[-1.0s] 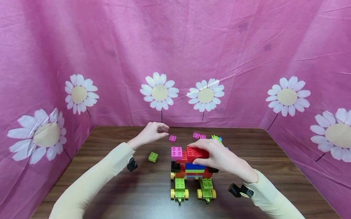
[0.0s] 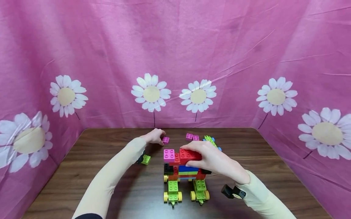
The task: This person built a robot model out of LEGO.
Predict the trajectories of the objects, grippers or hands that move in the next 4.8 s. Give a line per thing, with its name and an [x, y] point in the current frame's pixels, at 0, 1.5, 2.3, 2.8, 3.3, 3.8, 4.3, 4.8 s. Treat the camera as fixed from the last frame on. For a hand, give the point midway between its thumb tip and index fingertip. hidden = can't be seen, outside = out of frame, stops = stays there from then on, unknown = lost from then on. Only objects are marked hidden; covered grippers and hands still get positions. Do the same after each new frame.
pink square LEGO brick: [166, 140] [167, 132] [163, 135] [158, 141] [161, 149] [162, 152] stops
left hand: [167, 141] [170, 135] [166, 137] [162, 144] [164, 152] [166, 155] stops
right hand: [187, 159] [187, 159] [187, 159] [187, 159] [185, 157] [182, 157] [179, 157] [179, 157]

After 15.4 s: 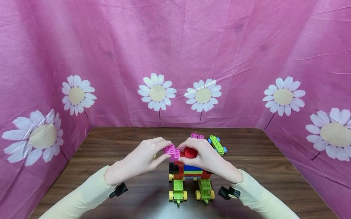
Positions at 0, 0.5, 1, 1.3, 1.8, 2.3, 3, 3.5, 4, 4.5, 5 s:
multicolored LEGO robot model on wheels: [191, 171] [191, 171] [191, 171] [191, 171] [191, 171] [186, 171] [175, 171] stops
pink square LEGO brick: [169, 150] [169, 149] [169, 149] [169, 150] [169, 149] [162, 150] [148, 150] stops
left hand: [176, 153] [175, 152] [175, 155] [178, 157] [181, 158] [174, 159] [161, 158] stops
right hand: [182, 157] [182, 157] [186, 157] [191, 157] [192, 157] [191, 152] [203, 131] [206, 135] [204, 139] stops

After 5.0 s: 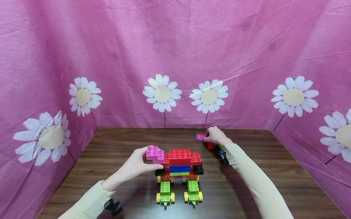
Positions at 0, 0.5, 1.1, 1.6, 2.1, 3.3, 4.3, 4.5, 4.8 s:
pink square LEGO brick: [206, 136] [207, 132] [204, 142] [204, 150] [202, 152] stops
right hand: [210, 140] [210, 134] [208, 144] [207, 151] [205, 153] stops

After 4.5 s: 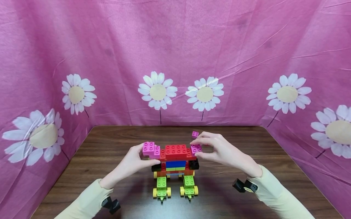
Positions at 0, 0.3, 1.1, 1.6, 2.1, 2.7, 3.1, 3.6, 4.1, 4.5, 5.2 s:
left hand: [162, 156] [161, 156] [170, 150] [177, 154] [177, 153] [180, 155] [185, 156] [185, 155] [185, 155] [183, 156] [181, 155]
right hand: [196, 152] [198, 151] [198, 151] [195, 152] [194, 153] [195, 152] [195, 152] [195, 152] [194, 152] [201, 133] [200, 133]

